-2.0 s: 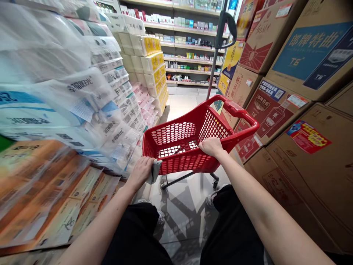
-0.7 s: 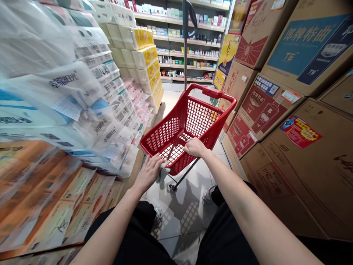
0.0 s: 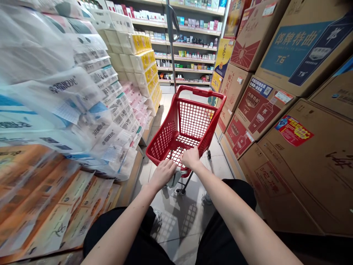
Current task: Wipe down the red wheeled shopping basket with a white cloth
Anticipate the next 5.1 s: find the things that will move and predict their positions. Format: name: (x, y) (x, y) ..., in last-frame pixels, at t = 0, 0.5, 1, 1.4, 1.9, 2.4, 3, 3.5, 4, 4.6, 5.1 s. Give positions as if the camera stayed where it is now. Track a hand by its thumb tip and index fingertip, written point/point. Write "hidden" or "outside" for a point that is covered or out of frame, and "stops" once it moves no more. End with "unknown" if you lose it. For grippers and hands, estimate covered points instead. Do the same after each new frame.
red wheeled shopping basket: (185, 134) (184, 133) (183, 133) (184, 133) (183, 133) (182, 133) (184, 133) (182, 135) (182, 135) (179, 135) (175, 137)
white cloth: (175, 177) (159, 171) (167, 173) (162, 173) (164, 172) (165, 161) (165, 159) (162, 176) (164, 174) (176, 162) (200, 147)
left hand: (177, 170)/(175, 169) (158, 164)/(160, 163) (166, 166)/(167, 167) (162, 168)/(170, 162) (160, 163)/(165, 153) (168, 156)/(163, 157) (167, 154)/(161, 154) (167, 160)/(163, 165) (162, 157)/(162, 164) (171, 156)/(172, 153) (175, 161)/(177, 158)
right hand: (181, 154)/(186, 156) (188, 154)/(192, 156) (181, 157)/(187, 164) (186, 160)/(191, 167) (189, 159)/(193, 166) (191, 160)/(195, 167) (190, 161)/(194, 167) (192, 161)/(196, 167) (193, 160)/(197, 167) (187, 158)/(186, 154) (200, 153)/(200, 147)

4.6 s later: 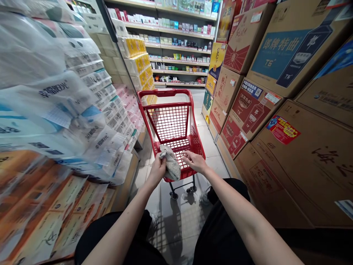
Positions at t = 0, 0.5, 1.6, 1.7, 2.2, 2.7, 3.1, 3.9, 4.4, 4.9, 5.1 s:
red wheeled shopping basket: (173, 137) (170, 139) (172, 136) (172, 136) (172, 136) (172, 136) (173, 135) (170, 133) (167, 131) stops
white cloth: (171, 163) (194, 148) (184, 165) (182, 166) (187, 163) (181, 163) (191, 158) (201, 153) (193, 167) (197, 163) (197, 164)
left hand: (166, 158)/(167, 155) (170, 163)/(172, 160) (167, 160)/(166, 163) (168, 160)/(166, 163) (170, 164)/(165, 171) (175, 168)/(171, 173) (182, 171)/(175, 172) (186, 164)/(181, 166) (188, 163)/(185, 163) (185, 164)/(182, 164) (184, 164)/(182, 165)
right hand: (182, 160)/(181, 155) (195, 154)/(195, 148) (184, 171)/(184, 165) (185, 170)/(183, 165) (186, 164)/(188, 163) (182, 160)/(185, 163) (191, 153)/(193, 159) (203, 156)/(202, 152) (195, 166)/(192, 164) (196, 164)/(193, 161) (200, 165)/(195, 165)

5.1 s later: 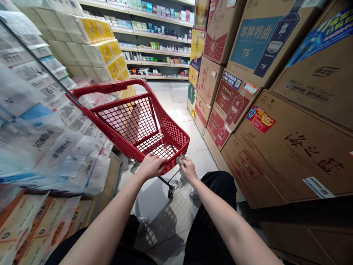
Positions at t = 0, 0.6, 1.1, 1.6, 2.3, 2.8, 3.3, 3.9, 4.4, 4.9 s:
red wheeled shopping basket: (140, 132) (140, 132) (140, 131) (139, 132) (142, 132) (143, 131) (142, 130) (141, 130) (144, 131) (149, 131)
white cloth: (181, 162) (179, 162) (175, 167) (181, 165) (181, 162) (182, 139) (181, 145) (179, 151) (185, 148) (186, 153)
left hand: (166, 165)/(164, 166) (165, 165)/(163, 165) (164, 166)/(163, 165) (164, 167)/(163, 165) (168, 166)/(168, 162) (169, 165)/(169, 162) (169, 165)/(169, 162) (168, 165)/(169, 162) (167, 166)/(169, 161) (168, 168)/(174, 151)
right hand: (184, 163)/(179, 163) (181, 165)/(177, 165) (175, 168)/(171, 164) (188, 151)/(187, 147) (180, 144)/(180, 147) (188, 121)/(186, 126) unknown

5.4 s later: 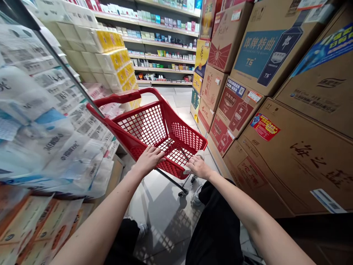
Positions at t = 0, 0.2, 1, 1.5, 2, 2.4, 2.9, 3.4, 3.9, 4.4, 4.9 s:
red wheeled shopping basket: (156, 138) (154, 139) (151, 143) (150, 145) (150, 144) (152, 144) (153, 145) stops
white cloth: (194, 160) (194, 163) (201, 152) (196, 154) (200, 151) (192, 152) (200, 149) (186, 149) (189, 157) (191, 162) (191, 168)
left hand: (165, 159)/(163, 157) (167, 161)/(164, 159) (152, 154)/(149, 154) (154, 155)/(151, 157) (157, 155)/(153, 157) (161, 154)/(157, 156) (162, 155)/(158, 156) (161, 155)/(157, 156) (164, 154)/(162, 156) stops
right hand: (187, 172)/(188, 167) (186, 172)/(188, 170) (193, 158)/(197, 156) (175, 156)/(180, 152) (188, 153)/(191, 151) (176, 154)/(179, 150) (197, 152)/(194, 146) (192, 154)/(188, 148) (186, 163)/(184, 157) (188, 165)/(187, 160) (194, 162)/(191, 164)

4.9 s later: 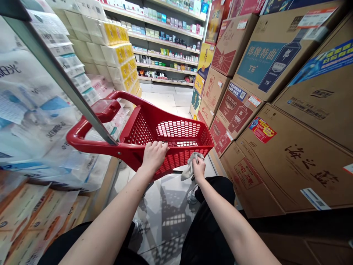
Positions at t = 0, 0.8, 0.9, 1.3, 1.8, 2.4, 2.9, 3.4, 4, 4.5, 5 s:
red wheeled shopping basket: (159, 140) (160, 140) (160, 139) (160, 140) (158, 139) (162, 140) (160, 142) (164, 141) (169, 139) stops
white cloth: (191, 164) (196, 163) (196, 160) (193, 147) (189, 142) (166, 143) (179, 145) (181, 145) (190, 143) (157, 141) (163, 140)
left hand: (168, 148)/(165, 149) (169, 149)/(166, 150) (169, 148)/(166, 150) (169, 148)/(166, 149) (156, 148)/(152, 149) (148, 148)/(143, 149) (150, 149)/(148, 150) (152, 151)/(153, 148) (139, 147)/(133, 135) (139, 143)/(130, 135) (143, 144)/(131, 130)
right hand: (195, 158)/(192, 160) (201, 155)/(199, 156) (198, 156)/(196, 157) (190, 148)/(189, 145) (192, 147)/(189, 144) (171, 150)/(167, 145) (181, 149)/(178, 146) (184, 148)/(181, 144) (187, 144)/(187, 144) (159, 147)/(159, 140) (168, 147)/(165, 138)

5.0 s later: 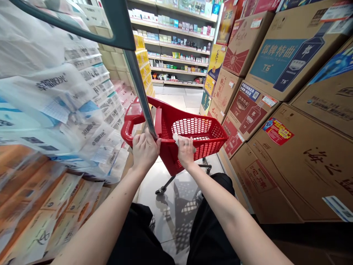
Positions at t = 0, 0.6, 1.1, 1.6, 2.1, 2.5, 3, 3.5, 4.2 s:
white cloth: (177, 138) (202, 143) (180, 160) (182, 140) (197, 138) (180, 136) (165, 138) (167, 137) (163, 139)
left hand: (161, 141)/(150, 128) (160, 139)/(150, 128) (167, 138)/(159, 126) (168, 138)/(161, 125) (154, 139)/(154, 132) (153, 138)/(151, 141) (155, 141)/(153, 143) (153, 129)/(157, 133) (148, 126)/(152, 125)
right hand: (181, 145)/(178, 136) (202, 148)/(200, 142) (182, 157)/(178, 153) (182, 139)/(181, 135) (200, 137)/(198, 138) (183, 138)/(183, 136) (167, 142)/(162, 134) (167, 139)/(164, 132) (165, 134)/(169, 121)

